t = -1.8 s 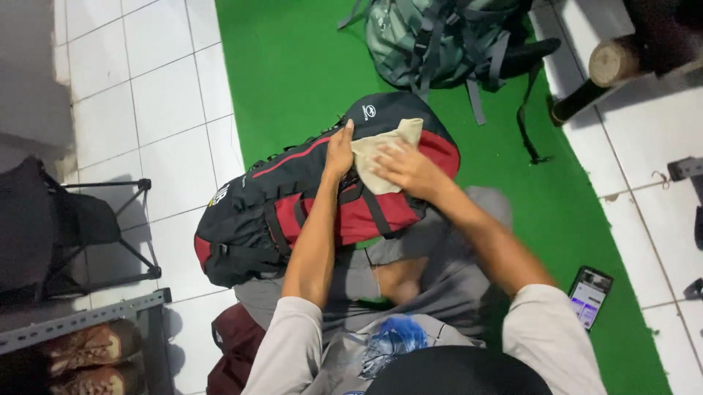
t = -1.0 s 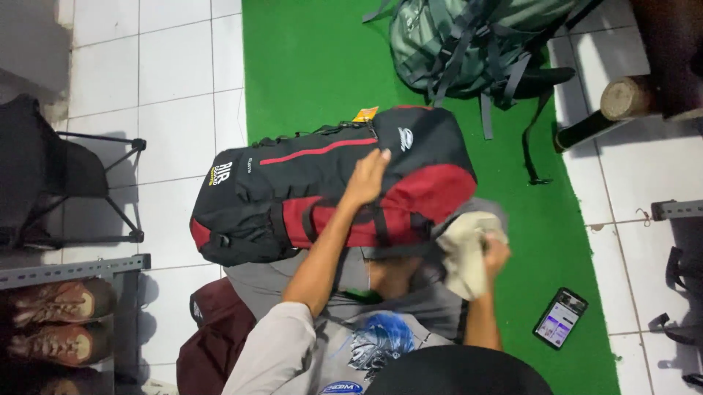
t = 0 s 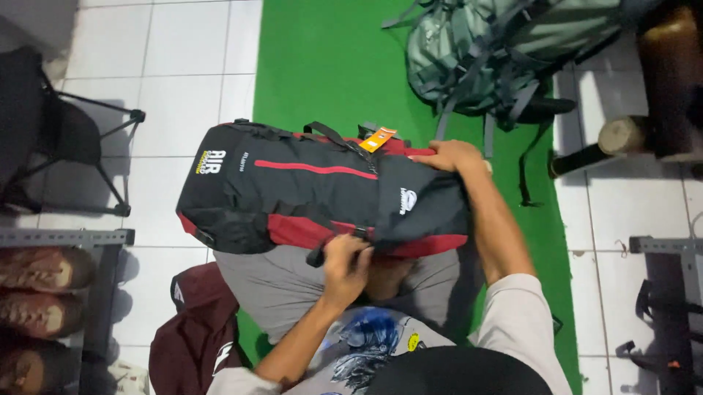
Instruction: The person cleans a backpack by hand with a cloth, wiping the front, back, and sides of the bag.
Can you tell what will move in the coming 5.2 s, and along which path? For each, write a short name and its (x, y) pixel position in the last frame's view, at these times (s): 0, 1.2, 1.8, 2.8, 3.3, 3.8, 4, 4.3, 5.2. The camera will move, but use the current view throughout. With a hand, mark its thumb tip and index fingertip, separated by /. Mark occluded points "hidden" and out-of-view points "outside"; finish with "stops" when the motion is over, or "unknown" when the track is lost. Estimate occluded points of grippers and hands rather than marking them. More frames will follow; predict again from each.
black and red backpack: (327, 189) (305, 153) (317, 152) (303, 163) (301, 156) (301, 155) (305, 158) stops
beige cloth: hidden (445, 212) (328, 219) (326, 256) (362, 213) (332, 229) (338, 247) (352, 188) (347, 186)
left hand: (370, 251)/(363, 250) (355, 184)/(332, 164) (355, 174)/(345, 177) (347, 182)/(337, 188) (353, 182)/(348, 181) (338, 180)/(334, 189) (336, 176)/(333, 186) (337, 174)/(339, 181) (332, 173)/(331, 177)
right hand: (413, 156)/(433, 155) (465, 229)/(452, 207) (332, 239)/(300, 226) (325, 289)/(318, 275) (364, 214)/(390, 185) (338, 236)/(331, 213) (355, 253)/(349, 234) (357, 185)/(362, 171) (340, 202)/(339, 189)

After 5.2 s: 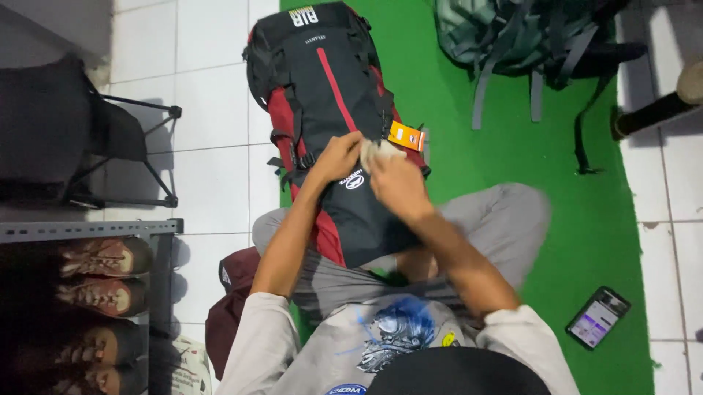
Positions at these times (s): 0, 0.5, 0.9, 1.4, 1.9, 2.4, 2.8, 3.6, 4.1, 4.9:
black and red backpack: (335, 132) (347, 119) (341, 110) (350, 114) (334, 116) (343, 115) (344, 117) (325, 100) (325, 97) (320, 106)
beige cloth: (379, 156) (395, 210) (377, 180) (381, 176) (353, 189) (396, 208) (401, 209) (446, 182) (424, 203) (420, 198)
left hand: (363, 143)/(362, 148) (376, 110)/(365, 116) (374, 118)/(365, 123) (341, 129)/(333, 145) (320, 132)/(319, 143) (382, 129)/(355, 141) (386, 124)/(372, 122) (330, 86)/(320, 95) (337, 80)/(325, 89) (330, 85)/(314, 88)
right hand: (372, 173)/(370, 159) (398, 228)/(405, 221) (366, 198)/(359, 183) (377, 199)/(369, 184) (351, 205)/(343, 194) (401, 224)/(392, 210) (397, 225)/(396, 208) (427, 192)/(452, 181) (416, 209)/(421, 206) (421, 190)/(424, 183)

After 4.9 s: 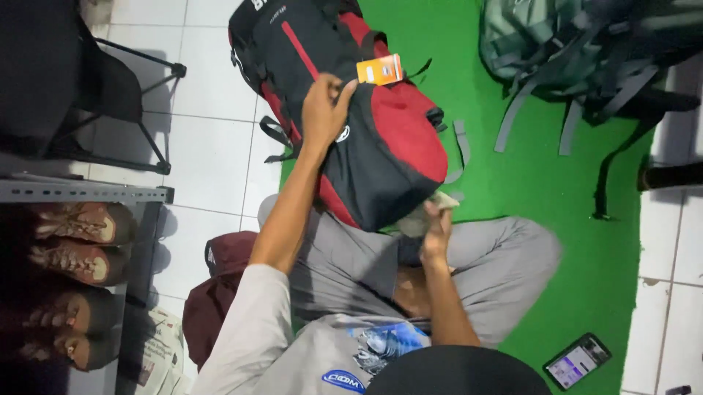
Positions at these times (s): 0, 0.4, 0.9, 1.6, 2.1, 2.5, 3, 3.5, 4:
black and red backpack: (338, 108) (346, 96) (380, 107) (363, 97) (379, 82) (372, 77) (363, 89) (391, 94) (327, 76)
beige cloth: (428, 214) (434, 208) (449, 194) (360, 103) (653, 32) outside outside outside (443, 28)
left hand: (353, 88)/(335, 89) (310, 121)/(289, 111) (216, 117)/(247, 91) (366, 136)/(241, 40) (356, 100)/(246, 34) (354, 103)/(331, 47) (372, 138)/(345, 79) (348, 129)/(337, 104) (261, 78)/(223, 44)
right hand: (431, 207)/(434, 198) (419, 177)/(424, 158) (433, 177)/(465, 154) (349, 148)/(317, 114) (594, 76)/outside outside outside outside (462, 76)/(431, 25)

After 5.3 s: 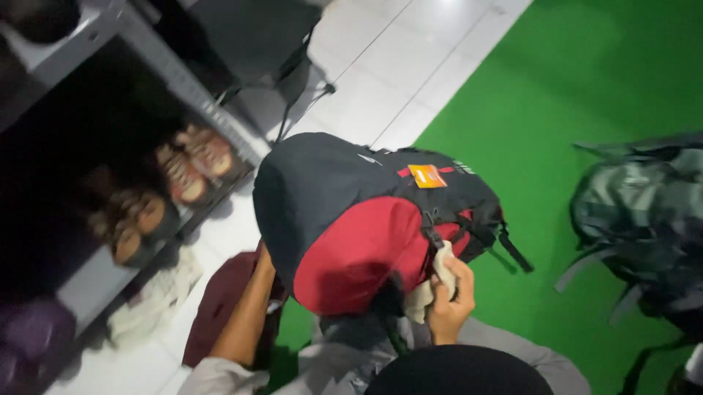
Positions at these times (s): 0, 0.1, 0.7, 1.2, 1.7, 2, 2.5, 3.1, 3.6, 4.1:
black and red backpack: (373, 219) (367, 227) (434, 208) (445, 211) (450, 211) (440, 217) (433, 225) stops
beige cloth: (433, 282) (421, 281) (495, 281) (393, 248) (399, 335) (441, 295) (412, 252) (422, 256) (421, 270) (357, 269)
left hand: (261, 202)/(263, 190) (248, 215)/(248, 203) (305, 207)/(311, 192) (306, 165)/(310, 155) (434, 216)/(443, 204) (436, 247)/(432, 224) (437, 250)/(429, 246) (436, 236)/(428, 231) stops
right hand: (436, 280)/(445, 262) (431, 279)/(440, 260) (501, 277)/(524, 277) (385, 260)/(383, 238) (411, 342)/(416, 334) (453, 297)/(456, 281) (403, 265)/(410, 246) (415, 263)/(427, 245) (422, 265)/(423, 260) (352, 275)/(351, 262)

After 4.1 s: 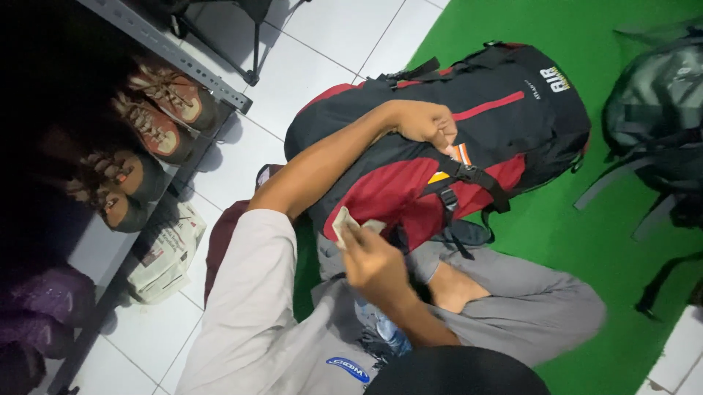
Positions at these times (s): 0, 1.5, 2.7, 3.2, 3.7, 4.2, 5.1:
black and red backpack: (439, 145) (447, 150) (452, 135) (500, 128) (524, 140) stops
beige cloth: (351, 227) (360, 252) (398, 248) (524, 242) (571, 248) (566, 240) (520, 246)
left hand: (447, 154)/(435, 152) (444, 125)/(429, 124) (449, 93)/(439, 95) (425, 84)/(432, 85) (438, 150)/(426, 146) (515, 252)/(522, 219) (500, 223)/(475, 226)
right hand: (347, 235)/(344, 221) (362, 265)/(354, 250) (437, 217)/(419, 216) (532, 191)/(536, 220) (571, 205)/(577, 210) (534, 239)/(581, 231) (494, 263)/(510, 243)

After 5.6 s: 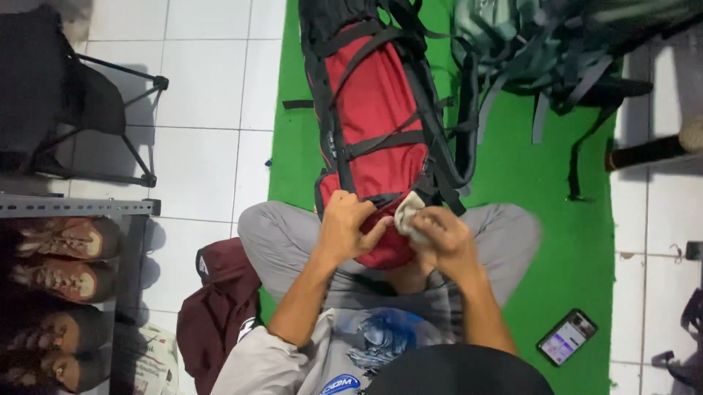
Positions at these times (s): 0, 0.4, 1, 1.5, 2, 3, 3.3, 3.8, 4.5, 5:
black and red backpack: (371, 123) (372, 125) (375, 123) (370, 124) (366, 121) (372, 123) (357, 119) (373, 128) (356, 123) (361, 119)
beige cloth: (411, 216) (389, 226) (405, 212) (417, 221) (397, 238) (376, 236) (387, 267) (386, 274) (396, 109) (390, 60)
left hand: (392, 223)/(375, 219) (365, 206)/(364, 221) (372, 208)/(368, 222) (374, 208)/(368, 223) (364, 207)/(361, 221) (366, 212)/(367, 222) (361, 217)/(356, 225) (376, 79)/(344, 54) (401, 149)/(399, 111) (415, 146)/(409, 120)
right hand: (407, 238)/(413, 224) (378, 243)/(383, 220) (395, 222)/(397, 204) (404, 230)/(407, 214) (389, 247)/(392, 229) (373, 256)/(371, 232) (383, 281)/(380, 265) (383, 286)/(378, 270) (389, 131)/(388, 97) (388, 69)/(396, 60)

